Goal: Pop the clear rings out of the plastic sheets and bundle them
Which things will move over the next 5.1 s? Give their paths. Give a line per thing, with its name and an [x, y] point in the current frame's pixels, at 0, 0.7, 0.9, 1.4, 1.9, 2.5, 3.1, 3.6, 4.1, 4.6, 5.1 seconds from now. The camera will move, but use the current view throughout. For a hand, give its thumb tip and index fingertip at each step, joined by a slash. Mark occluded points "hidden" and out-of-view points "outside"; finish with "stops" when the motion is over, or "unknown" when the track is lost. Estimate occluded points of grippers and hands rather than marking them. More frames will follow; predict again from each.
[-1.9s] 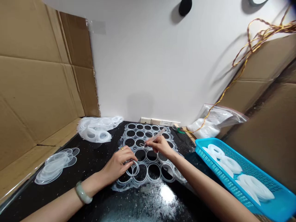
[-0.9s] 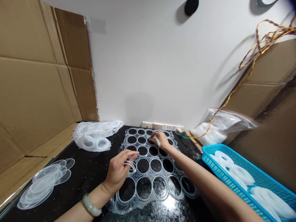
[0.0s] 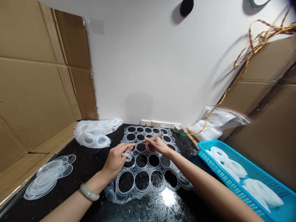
slim white picking tool: [154, 138] [149, 142] [149, 142] [150, 141] [149, 145] [148, 144] [147, 142] [146, 141] [144, 146] [150, 143] [178, 131]
bunch of thin clear rings: [127, 157] [131, 172] [130, 172] [131, 173] [130, 173] [129, 173] [129, 171] [129, 171] [129, 171] [129, 170] [128, 169]
left hand: [131, 149]/[136, 145] [138, 161]/[145, 161] [138, 160]/[145, 161] [138, 161]/[145, 160] [138, 160]/[145, 160] [137, 160]/[144, 160] [132, 159]/[140, 159] [131, 159]/[140, 158] [133, 158]/[141, 159] [133, 157]/[141, 158] [134, 155]/[140, 156]
right hand: [145, 138]/[142, 144] [141, 148]/[144, 149] [141, 147]/[144, 149] [142, 148]/[144, 149] [142, 150]/[141, 151] [141, 149]/[141, 150] [139, 147]/[139, 148] [139, 147]/[138, 148] [139, 148]/[137, 151] [147, 142]/[146, 144] [169, 130]/[168, 132]

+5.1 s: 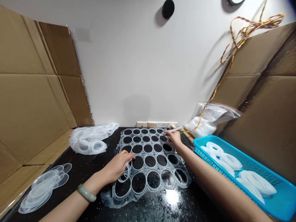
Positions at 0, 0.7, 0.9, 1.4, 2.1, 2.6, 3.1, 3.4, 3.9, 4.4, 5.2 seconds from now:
slim white picking tool: [173, 130] [148, 130] [148, 132] [149, 133] [144, 134] [144, 134] [141, 142] [151, 125] [156, 122] [143, 127] [138, 130]
bunch of thin clear rings: [124, 172] [128, 146] [130, 151] [121, 146] [127, 155] [127, 155] [128, 156] [127, 156] [129, 149] [130, 144] [130, 144]
left hand: [130, 157]/[137, 158] [134, 140]/[135, 136] [136, 145]/[136, 146] [128, 139]/[128, 139] [135, 147]/[138, 148] [135, 147]/[138, 148] [135, 146]/[138, 149] [135, 146]/[139, 147] [134, 141]/[137, 143] [134, 136]/[135, 141] [134, 136]/[134, 141]
right hand: [164, 130]/[164, 132] [138, 135]/[138, 137] [139, 138]/[137, 140] [140, 139]/[139, 139] [137, 139]/[138, 140] [137, 140]/[137, 141] [137, 142]/[135, 143] [146, 129]/[144, 130] [150, 124]/[149, 126] [136, 131]/[137, 132] [137, 131]/[136, 133]

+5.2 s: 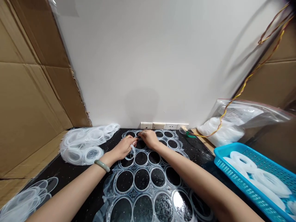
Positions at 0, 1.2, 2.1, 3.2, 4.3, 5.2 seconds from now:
slim white picking tool: [142, 133] [181, 152] [179, 192] [179, 198] [180, 201] [181, 207]
bunch of thin clear rings: [131, 152] [154, 182] outside outside outside outside
left hand: [137, 142]/[137, 148] [163, 172]/[157, 165] [142, 186]/[149, 181] outside outside outside
right hand: [140, 134]/[139, 136] [166, 166]/[163, 164] [169, 218]/[167, 212] [170, 219]/[168, 221] [170, 219]/[167, 220] [171, 221]/outside

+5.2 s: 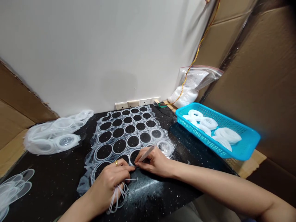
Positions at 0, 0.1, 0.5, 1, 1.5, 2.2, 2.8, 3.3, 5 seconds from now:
slim white picking tool: [146, 154] [146, 157] [146, 175] [157, 116] [141, 131] [140, 136] [141, 125] [139, 119] [131, 131]
bunch of thin clear rings: [118, 197] [119, 196] [118, 199] [115, 196] [119, 175] [121, 177] [120, 175] [118, 152] [120, 149]
left hand: [121, 181]/[128, 185] [120, 181]/[129, 186] [122, 184]/[127, 192] [120, 184]/[126, 192] [118, 164]/[133, 157] [116, 169]/[134, 159] [115, 168]/[133, 161] [123, 144]/[123, 136] [125, 141]/[129, 144]
right hand: [138, 164]/[136, 166] [138, 165]/[136, 167] [139, 169]/[136, 169] [148, 119]/[147, 120] [131, 142]/[133, 144] [130, 145]/[132, 146] [140, 123]/[138, 124] [128, 130]/[130, 131] [129, 133]/[129, 135]

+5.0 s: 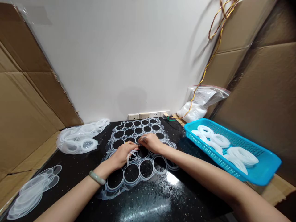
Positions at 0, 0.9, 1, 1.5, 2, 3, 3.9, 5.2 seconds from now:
slim white picking tool: [142, 141] [142, 138] [144, 129] [147, 121] [143, 124] [154, 108] [142, 118] [149, 109]
bunch of thin clear rings: [131, 156] [131, 156] [131, 156] [132, 147] [133, 148] [132, 147] [132, 139] [132, 139]
left hand: [137, 149]/[140, 153] [135, 149]/[142, 149] [135, 150]/[141, 150] [135, 139]/[139, 140] [134, 139]/[140, 139] [136, 137]/[140, 138] [133, 132]/[138, 131] [134, 131]/[139, 129]
right hand: [140, 142]/[140, 144] [141, 138]/[141, 140] [144, 130]/[143, 133] [142, 126]/[142, 127] [138, 131]/[138, 131] [150, 110]/[149, 111] [136, 124]/[136, 125] [147, 109]/[147, 110]

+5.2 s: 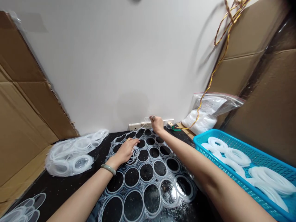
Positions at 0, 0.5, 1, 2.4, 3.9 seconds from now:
slim white picking tool: [152, 118] [167, 125] [177, 151] [181, 181] [184, 194]
bunch of thin clear rings: [133, 155] [137, 149] [143, 185] outside outside
left hand: [136, 145]/[142, 143] [140, 141]/[143, 132] [157, 174]/[160, 159] outside outside
right hand: [150, 118]/[149, 119] [154, 132]/[156, 134] [164, 169]/[161, 166] [175, 200]/[174, 201] [176, 203]/[173, 206]

